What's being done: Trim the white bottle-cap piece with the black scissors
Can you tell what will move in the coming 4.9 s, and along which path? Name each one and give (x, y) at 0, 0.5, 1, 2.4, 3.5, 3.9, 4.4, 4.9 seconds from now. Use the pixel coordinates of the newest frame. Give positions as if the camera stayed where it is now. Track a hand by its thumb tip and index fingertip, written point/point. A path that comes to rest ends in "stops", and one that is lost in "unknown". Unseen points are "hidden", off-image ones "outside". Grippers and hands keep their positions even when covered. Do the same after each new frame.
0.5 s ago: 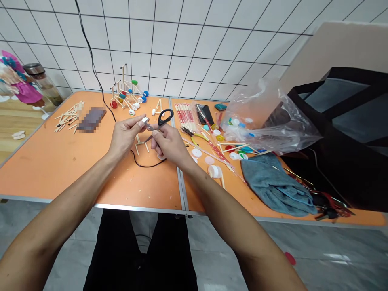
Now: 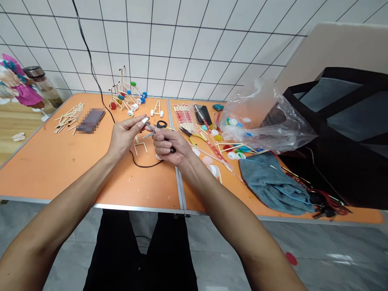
black-handled scissors: (156, 131) (144, 134) (158, 131) (156, 128) (153, 128) (156, 131) (156, 128) (141, 137)
white bottle cap: (145, 120) (143, 124) (144, 122) (144, 122) (144, 124) (144, 122) (144, 123) (139, 126)
left hand: (149, 120)/(146, 115) (149, 122)/(143, 122) (149, 122)/(146, 117) (148, 121)/(146, 119) (149, 122)/(144, 120) (147, 120)/(147, 116) (149, 124)/(146, 122) (147, 118)/(137, 134)
right hand: (149, 129)/(148, 128) (153, 140)/(144, 133) (149, 130)/(152, 137) (147, 130)/(145, 134) (147, 134)/(146, 136) (148, 129)/(151, 136) (148, 133)/(146, 132) (152, 140)/(142, 137)

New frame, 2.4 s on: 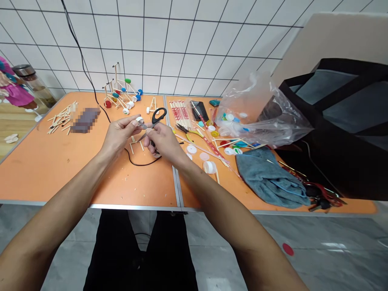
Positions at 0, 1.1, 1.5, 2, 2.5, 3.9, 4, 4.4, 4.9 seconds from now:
black-handled scissors: (151, 126) (148, 126) (152, 129) (151, 126) (136, 136) (150, 127) (151, 129) stops
left hand: (142, 118)/(141, 117) (143, 119)/(139, 118) (142, 118)/(142, 114) (143, 122)/(141, 120) (142, 116)/(132, 132) (142, 120)/(140, 117) (142, 119)/(140, 115) (142, 118)/(140, 116) (144, 120)/(143, 118)
right hand: (142, 128)/(140, 132) (142, 132)/(141, 134) (143, 127)/(146, 134) (144, 131)/(141, 130) (148, 139)/(138, 135) (141, 129)/(139, 133) (142, 126)/(141, 131) (141, 128)/(141, 132) (143, 128)/(147, 137)

